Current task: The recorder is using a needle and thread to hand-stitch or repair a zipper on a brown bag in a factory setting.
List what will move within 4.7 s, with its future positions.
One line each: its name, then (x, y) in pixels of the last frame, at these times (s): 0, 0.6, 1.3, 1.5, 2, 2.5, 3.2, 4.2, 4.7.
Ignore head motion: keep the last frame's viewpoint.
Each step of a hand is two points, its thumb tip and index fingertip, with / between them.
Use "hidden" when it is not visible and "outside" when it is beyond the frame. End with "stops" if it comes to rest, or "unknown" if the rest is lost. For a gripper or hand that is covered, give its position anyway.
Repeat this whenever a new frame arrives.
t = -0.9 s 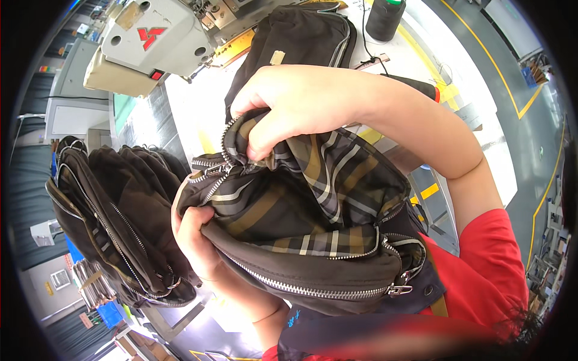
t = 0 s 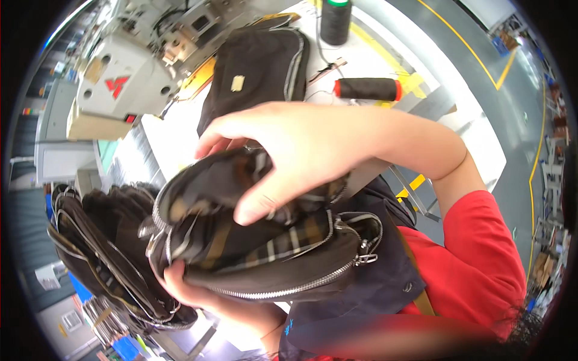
brown zippered bag with plaid lining: (262, 230) (256, 243) (299, 215) (303, 210) (286, 224) (284, 207) (262, 211) (107, 243) (107, 248)
brown zippered bag with plaid lining: (256, 77) (256, 77) (256, 77) (256, 77) (256, 77) (256, 77) (256, 77) (256, 77) (177, 125)
left hand: (171, 261)/(156, 236) (230, 317)/(201, 302) (269, 288)/(195, 264) (259, 216)/(230, 162) (223, 202)/(218, 168) (227, 232)/(218, 213) (298, 268)/(274, 270) (94, 264)/(90, 259) (95, 266)/(91, 260)
right hand: (255, 212)/(220, 154) (311, 211)/(300, 171) (324, 161)/(283, 140) (296, 162)/(249, 140) (300, 175)/(257, 163) (294, 171)/(259, 157) (309, 227)/(301, 234) (279, 140)/(241, 129) (165, 63)/(145, 68)

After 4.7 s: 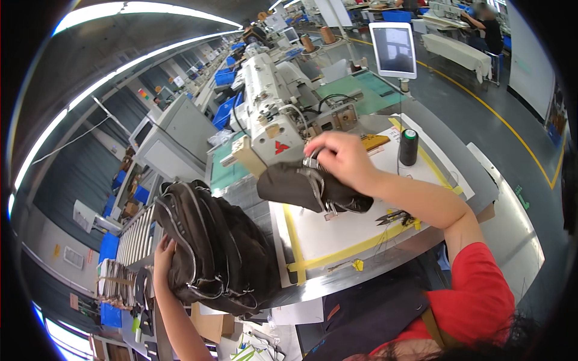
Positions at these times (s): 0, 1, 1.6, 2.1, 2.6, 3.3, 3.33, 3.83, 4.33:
brown zippered bag with plaid lining: (190, 239) (205, 238) (199, 236) stops
brown zippered bag with plaid lining: (314, 187) (325, 235) (307, 244) (318, 244) (316, 244) (313, 252) (314, 252) (323, 279) (330, 281)
left hand: (173, 241)/(169, 236) (189, 239)/(184, 232) (352, 295)/(296, 246) (342, 274)/(279, 230) (263, 237)/(271, 225) (326, 267)/(260, 241) (316, 264)/(263, 238) (261, 275)/(257, 241) (267, 275)/(270, 239)
right hand: (323, 154)/(312, 152) (348, 180)/(328, 183) (336, 207)/(321, 196) (346, 231)/(332, 218) (333, 218)/(325, 212) (313, 235)/(316, 227) (311, 235)/(313, 228) (294, 229)/(296, 231) (298, 221)/(296, 225)

